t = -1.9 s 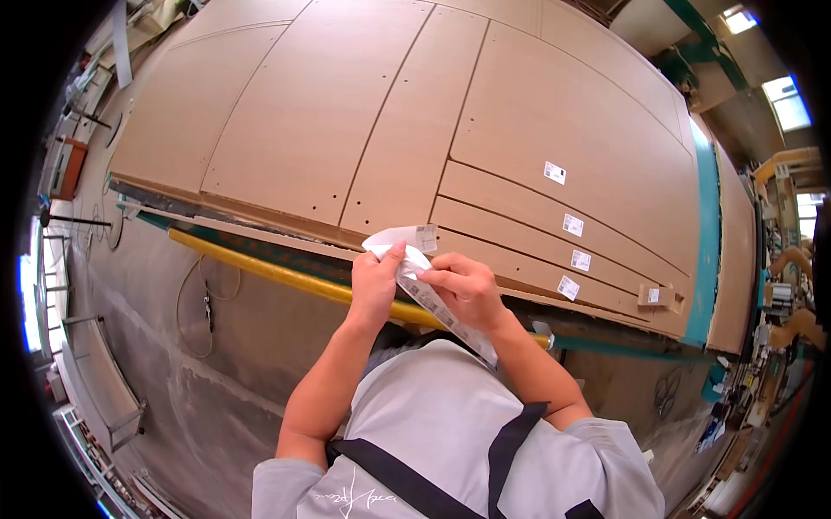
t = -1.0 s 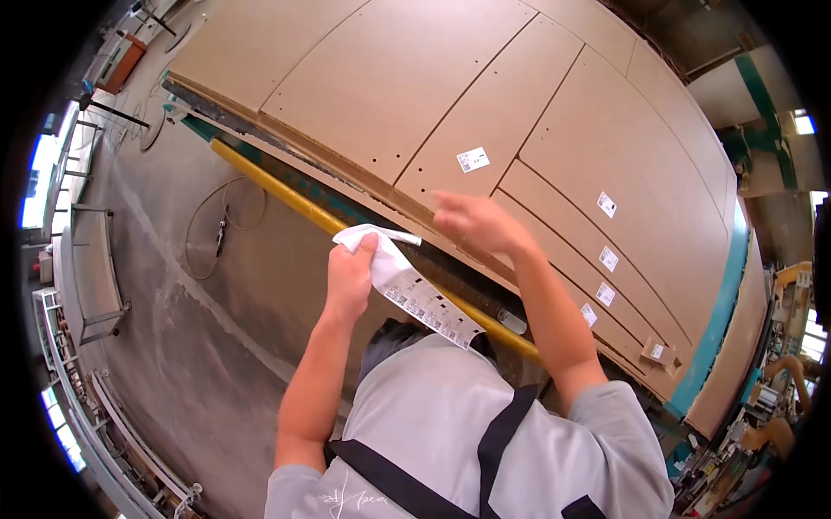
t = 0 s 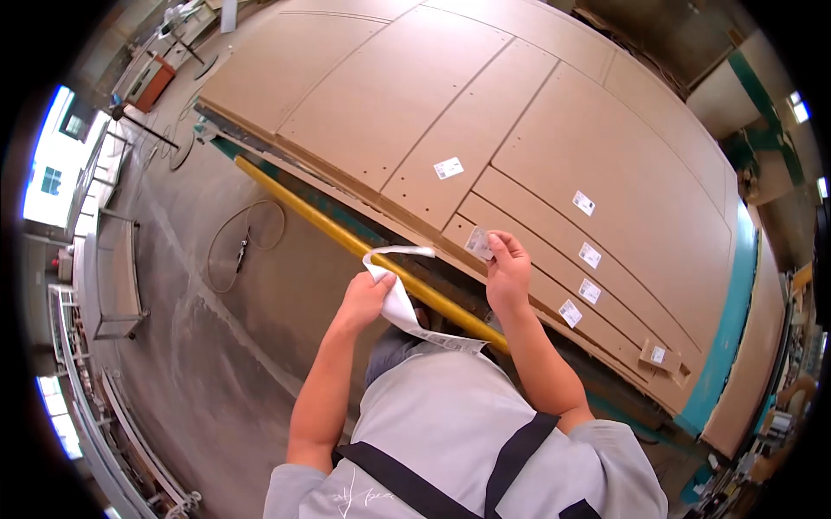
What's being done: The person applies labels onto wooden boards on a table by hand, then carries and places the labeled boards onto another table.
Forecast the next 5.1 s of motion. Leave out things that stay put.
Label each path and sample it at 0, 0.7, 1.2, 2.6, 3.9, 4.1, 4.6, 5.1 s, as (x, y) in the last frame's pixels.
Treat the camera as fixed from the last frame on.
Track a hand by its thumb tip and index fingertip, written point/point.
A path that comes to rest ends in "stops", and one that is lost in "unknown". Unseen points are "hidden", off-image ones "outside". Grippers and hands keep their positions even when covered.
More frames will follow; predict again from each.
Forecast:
white label backing strip: (403, 311) (266, 281) (210, 246) (170, 170) (180, 201) (181, 201) (182, 195) (171, 182)
small white printed label: (479, 243) (374, 132) stops
small white printed label: hidden hidden hidden hidden (181, 138) (264, 86) (272, 81) (276, 80)
left hand: (392, 274)/(390, 286) (254, 259)/(261, 267) (200, 232)/(207, 235) (167, 171)/(172, 170) (169, 193)/(176, 192) (170, 192)/(176, 192) (170, 190)/(175, 189) (166, 184)/(171, 182)
right hand: (493, 237)/(489, 234) (367, 131)/(377, 124) (341, 148)/(369, 123) (170, 163)/(165, 159) (186, 132)/(186, 128) (257, 77)/(261, 77) (249, 100)/(266, 77) (173, 174)/(174, 173)

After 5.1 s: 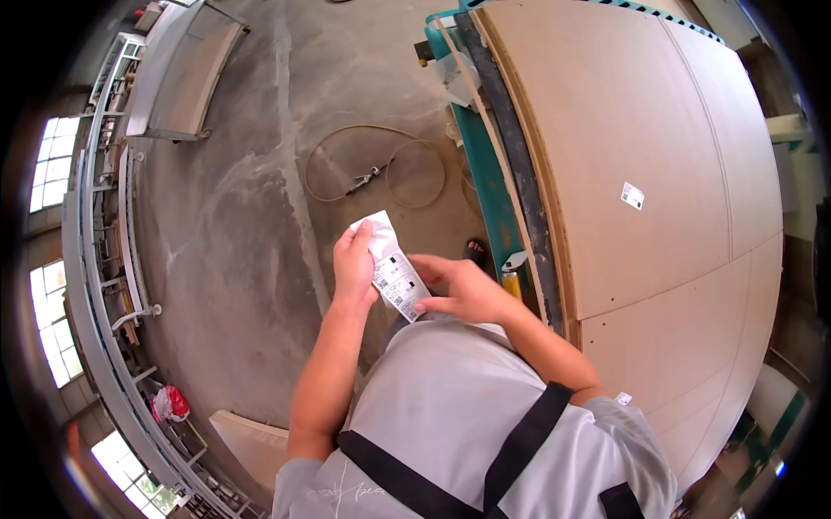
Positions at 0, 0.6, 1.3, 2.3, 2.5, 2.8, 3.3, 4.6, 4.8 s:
white label backing strip: (393, 267) (361, 250) (350, 187) outside outside outside outside hidden hidden
left hand: (366, 223)/(379, 223) (328, 215)/(328, 202) (230, 123)/(239, 112) outside outside outside outside unknown
right hand: (421, 301)/(412, 264) (417, 297)/(398, 289) (402, 196)/(404, 195) outside outside outside outside unknown

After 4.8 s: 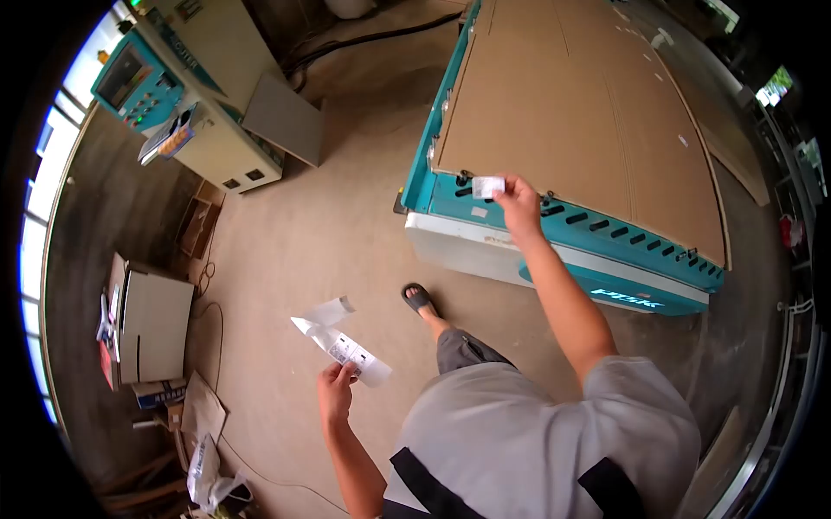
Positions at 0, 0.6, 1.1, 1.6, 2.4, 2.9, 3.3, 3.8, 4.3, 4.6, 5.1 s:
white label backing strip: (338, 344) (276, 181) (275, 90) (317, 37) (388, 11) outside outside outside outside outside outside
small white printed label: (488, 187) (484, 139) (491, 142) stops
small white printed label: hidden hidden hidden hidden outside (509, 23) stops
left hand: (348, 363)/(356, 367) (276, 188)/(282, 194) (272, 94)/(273, 101) (313, 48)/(319, 47) (387, 9)/(387, 12) outside outside outside outside outside outside
right hand: (493, 192)/(494, 177) (449, 156)/(483, 137) (343, 93)/(359, 80) (324, 42)/(324, 34) outside (493, 23)/(512, 25) (506, 10)/(519, 19) outside outside outside outside

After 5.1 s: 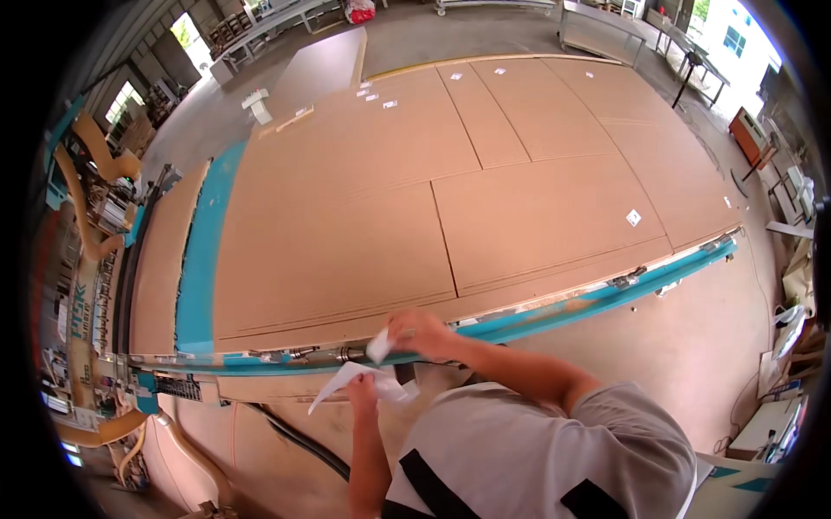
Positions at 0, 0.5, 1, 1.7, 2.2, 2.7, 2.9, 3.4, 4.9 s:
white label backing strip: (361, 378) (366, 373) (371, 343) (445, 302) (421, 350) (433, 354) (437, 351) (446, 355) (445, 366)
small white printed label: (379, 345) (420, 271) (426, 265) stops
small white printed label: hidden hidden hidden hidden (431, 365) (444, 362) (448, 360) (452, 363) (489, 298)
left hand: (368, 373)/(372, 375) (392, 377)/(388, 380) (407, 352)/(400, 353) (468, 345)/(468, 328) (419, 340)/(417, 329) (424, 347)/(422, 341) (425, 346)/(424, 342) (435, 345)/(432, 341) (428, 356)/(429, 354)
right hand: (393, 340)/(391, 339) (415, 285)/(419, 250) (398, 355)/(392, 345) (467, 323)/(460, 309) (452, 330)/(450, 319) (452, 360)/(440, 341) (456, 352)/(447, 338) (462, 362)/(457, 355) (492, 294)/(495, 289)

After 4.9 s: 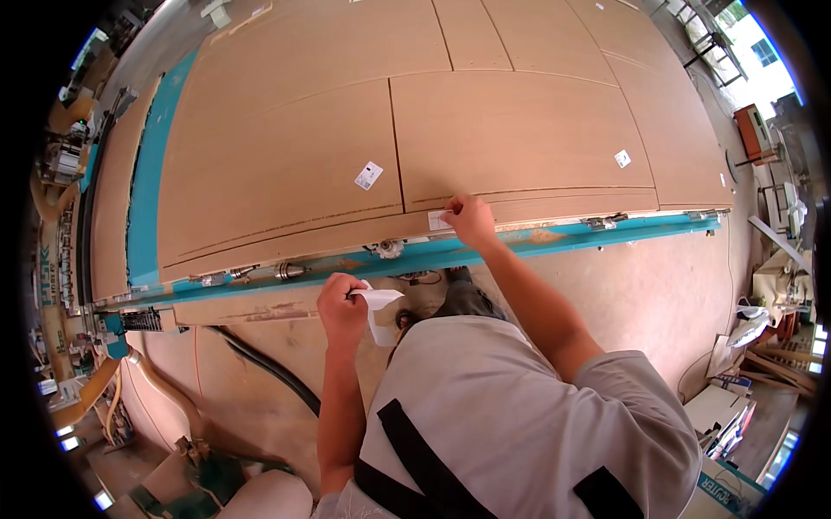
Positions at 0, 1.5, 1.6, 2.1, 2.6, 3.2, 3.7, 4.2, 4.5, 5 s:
white label backing strip: (377, 304) (397, 307) (397, 307) (401, 315) (401, 302) (406, 303) (342, 331) (330, 359) (324, 373) (386, 358)
long narrow wooden board: (396, 227) (396, 227) (396, 227) (396, 227) (396, 227) (398, 228) (405, 221) (390, 219) (392, 242) (418, 317)
left hand: (357, 290)/(358, 288) (375, 294)/(379, 291) (375, 294)/(379, 291) (381, 299)/(386, 296) (389, 300)/(393, 293) (403, 298)/(405, 291) (385, 301)/(387, 295) unknown
right hand: (443, 216)/(448, 210) (439, 217)/(450, 212) (439, 217)/(450, 211) (429, 267)/(437, 220) (450, 248)/(456, 207) (451, 234)/(458, 206) (453, 234)/(458, 209) (446, 223)/(456, 217) (470, 274)/(486, 262) (494, 385)/(515, 364)

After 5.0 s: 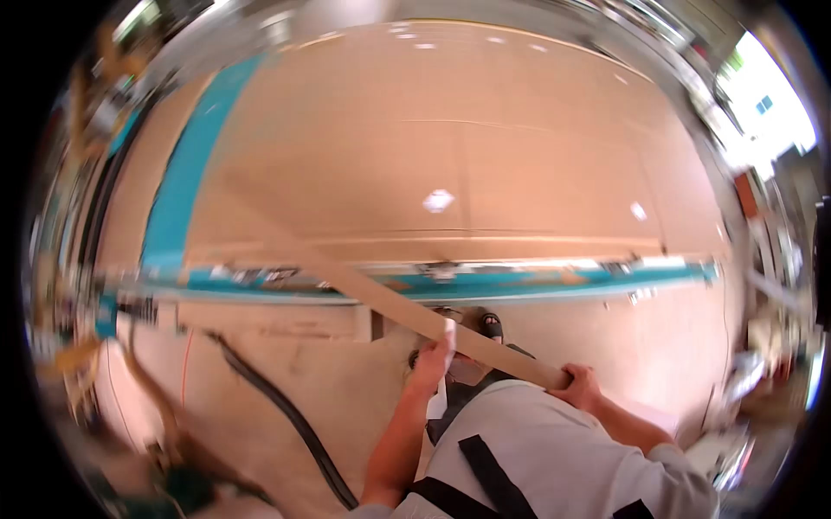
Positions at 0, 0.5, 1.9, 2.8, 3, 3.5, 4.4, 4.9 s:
white label backing strip: (441, 370) (520, 350) (765, 289) (778, 259) (775, 236) (752, 181) (708, 97) (681, 64)
small white printed label: hidden hidden (750, 322) (770, 279) (768, 258) (750, 204) (716, 113) (693, 79)
long narrow wooden board: (461, 340) (573, 358) (758, 274) (771, 243) (766, 220) (746, 178) (711, 98) (690, 68)
left hand: (455, 339)/(460, 344) (526, 316)/(529, 322) (770, 278)/(767, 280) (780, 245)/(778, 248) (776, 227)/(774, 229) (753, 179)/(750, 177) (708, 96)/(707, 96) (680, 62)/(681, 65)
right hand: (546, 393)/(560, 376) (597, 392)/(606, 383) (736, 342)/(735, 334) (764, 291)/(758, 287) (763, 270)/(757, 267) (755, 212)/(751, 208) (719, 117)/(718, 119) (695, 81)/(695, 83)

